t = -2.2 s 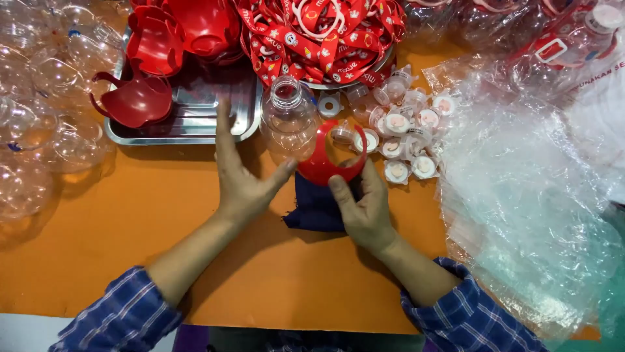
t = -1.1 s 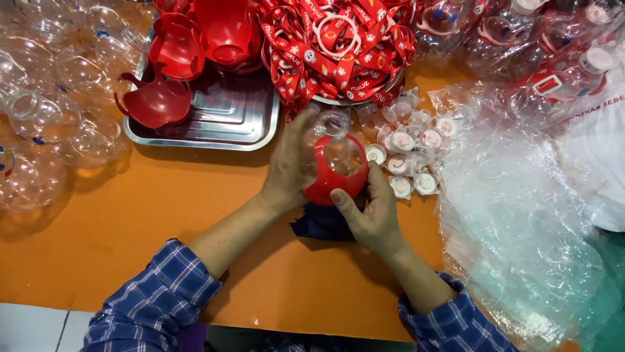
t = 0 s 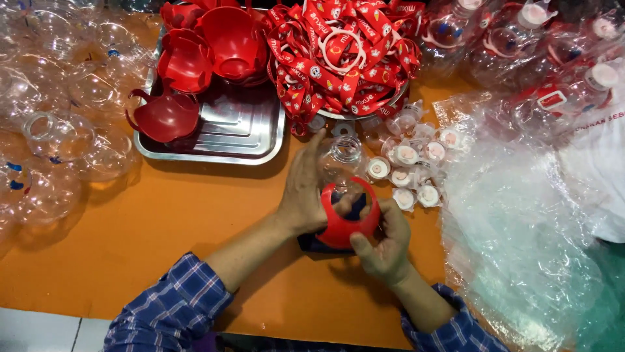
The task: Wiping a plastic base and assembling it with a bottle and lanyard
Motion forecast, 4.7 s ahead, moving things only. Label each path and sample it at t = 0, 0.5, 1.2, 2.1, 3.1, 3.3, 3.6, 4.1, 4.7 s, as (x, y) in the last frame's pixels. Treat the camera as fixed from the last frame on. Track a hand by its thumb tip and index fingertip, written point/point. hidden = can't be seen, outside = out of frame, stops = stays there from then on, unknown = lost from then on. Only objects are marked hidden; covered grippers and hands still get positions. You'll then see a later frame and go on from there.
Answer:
red plastic base: (346, 221) (340, 206) (332, 211) (341, 195) (346, 203) (343, 201) (354, 203) (341, 219) (337, 200)
clear snowman bottle: (342, 174) (336, 178) (333, 161) (342, 169) (355, 194) (350, 196) (359, 200) (337, 210) (334, 198)
navy cloth: (322, 240) (322, 240) (322, 240) (322, 240) (324, 204) (303, 168) (309, 164) stops
left hand: (357, 203)/(324, 131) (343, 210)/(334, 153) (338, 189)/(322, 152) (323, 206)/(324, 150) (330, 232)/(332, 208) (319, 187)/(315, 178) (328, 232)/(312, 180) (321, 260)/(300, 185) (311, 237)/(297, 181)
right hand: (351, 236)/(365, 213) (346, 215)/(359, 205) (333, 214)/(347, 210) (328, 213)/(371, 163) (330, 238)/(342, 215) (325, 243)/(338, 218) (331, 256)/(356, 206) (324, 275)/(342, 209) (337, 260)/(362, 179)

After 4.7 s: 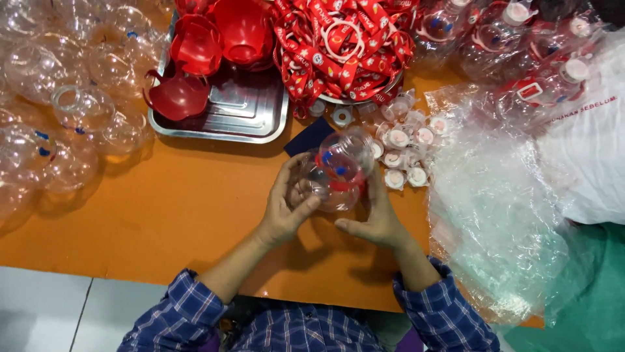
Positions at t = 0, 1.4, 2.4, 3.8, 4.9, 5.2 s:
clear snowman bottle: (337, 171) (356, 185) (344, 196) stops
red lanyard with pink ring: hidden hidden hidden (613, 94) (367, 278) (346, 268)
left hand: (316, 201)/(305, 154) (334, 240)/(321, 166) (330, 257)/(315, 164) (288, 189)/(304, 171) (343, 233)/(347, 258) (337, 232)/(342, 256)
right hand: (338, 221)/(363, 151) (337, 215)/(361, 166) (387, 158)/(389, 148) outside (433, 236)/(426, 205) (375, 262)/(373, 232)

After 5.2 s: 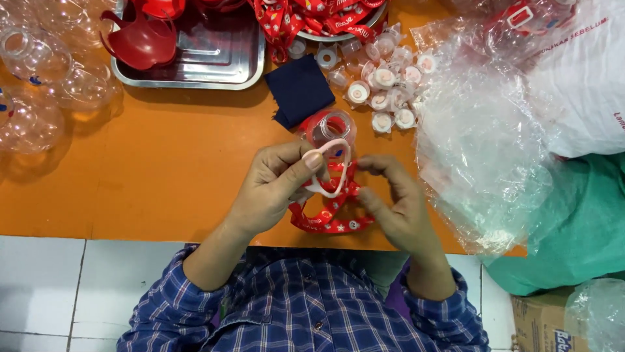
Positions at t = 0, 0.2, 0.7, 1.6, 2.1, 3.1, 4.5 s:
red lanyard with pink ring: (330, 196) (323, 196) (302, 197) (287, 181) (289, 182) (291, 201) (365, 176)
left hand: (318, 155)/(325, 181) (307, 157)/(315, 181) (271, 166)/(272, 184) (286, 189)/(296, 175) (290, 182)/(290, 187) (278, 179)/(279, 181) (364, 147)/(396, 146)
right hand: (359, 189)/(357, 162) (329, 203)/(337, 171) (301, 214)/(308, 203) (300, 192)/(301, 181) (301, 179)/(302, 195) (300, 196)/(304, 206) (406, 156)/(369, 146)

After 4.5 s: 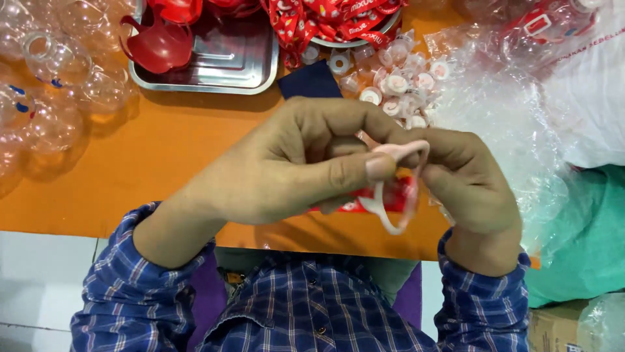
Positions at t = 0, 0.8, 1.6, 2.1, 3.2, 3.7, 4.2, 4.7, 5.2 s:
red plastic base: (331, 136) (331, 136) (331, 136) (331, 136) (336, 148) (335, 148) (337, 156) (341, 154) (350, 145)
clear snowman bottle: (343, 147) (343, 147) (343, 147) (343, 147) (343, 157) (342, 153) (341, 160) (344, 155) (355, 145)
red lanyard with pink ring: (383, 191) (345, 185) (346, 183) (349, 189) (347, 203) (341, 207) (331, 209) (320, 200) (313, 180)
left hand: (387, 166)/(415, 164) (341, 137)/(323, 144) (319, 110)/(314, 130) (321, 130)/(311, 147) (340, 182)/(328, 129) (330, 169)/(330, 129) (326, 176)/(323, 124) (320, 162)/(318, 144) (267, 151)/(271, 137)
right hand: (422, 171)/(385, 160) (365, 143)/(370, 152) (372, 124)/(364, 145) (374, 138)/(373, 155) (329, 189)/(346, 131) (320, 191)/(345, 128) (316, 189)/(346, 140) (319, 189)/(351, 137) (323, 176)/(362, 128)

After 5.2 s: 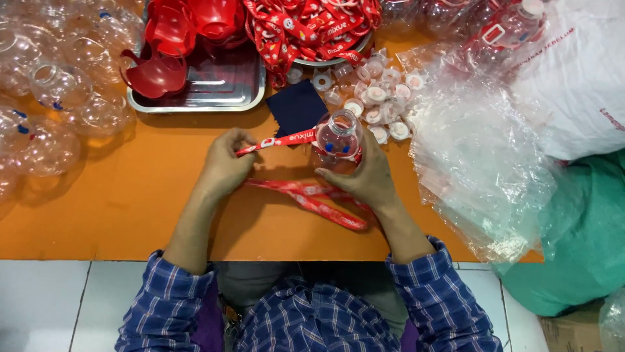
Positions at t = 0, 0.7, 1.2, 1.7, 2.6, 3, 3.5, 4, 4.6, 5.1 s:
red plastic base: (334, 143) (329, 131) (324, 123) (321, 122) (313, 129) (315, 125) (320, 127) (318, 129) (318, 128) (311, 131)
clear snowman bottle: (338, 140) (324, 122) (324, 121) (320, 121) (317, 126) (317, 123) (321, 123) (318, 126) (319, 124) (314, 126)
white and clear bottle cap: (375, 94) (375, 94) (375, 94) (367, 88) (326, 109) (368, 65) (399, 87) hidden hidden hidden
white and clear bottle cap: hidden hidden hidden hidden hidden hidden hidden (400, 90) (386, 88) (317, 89)
left hand: (255, 158)/(259, 144) (346, 141)/(329, 81) (342, 145)/(327, 92) (343, 145)/(326, 89) (335, 148)/(319, 92) (341, 144)/(322, 87) (338, 146)/(323, 94) (333, 149)/(320, 95) stops
right hand: (310, 170)/(342, 122) (313, 169)/(336, 93) (371, 105)/(381, 89) (367, 91)/(369, 90) (300, 135)/(314, 77) (354, 74)/(367, 36) (385, 75)/(397, 56) (392, 118)/(397, 88) (375, 115)/(385, 90) (331, 125)/(328, 90)

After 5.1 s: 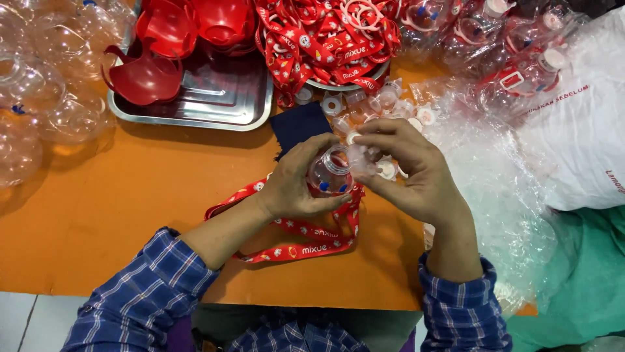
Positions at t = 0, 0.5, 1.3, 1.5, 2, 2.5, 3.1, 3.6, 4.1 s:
white and clear bottle cap: (361, 159) (340, 162) (340, 163) (336, 166) (339, 167) (401, 141) (370, 163) stops
right hand: (356, 179)/(357, 140) (323, 180)/(341, 155) (316, 193)/(341, 109) (334, 181)/(321, 143) (332, 183)/(323, 149) (386, 145)/(402, 132) (366, 171)/(372, 152) (438, 104)/(441, 97) (439, 111)/(433, 120)

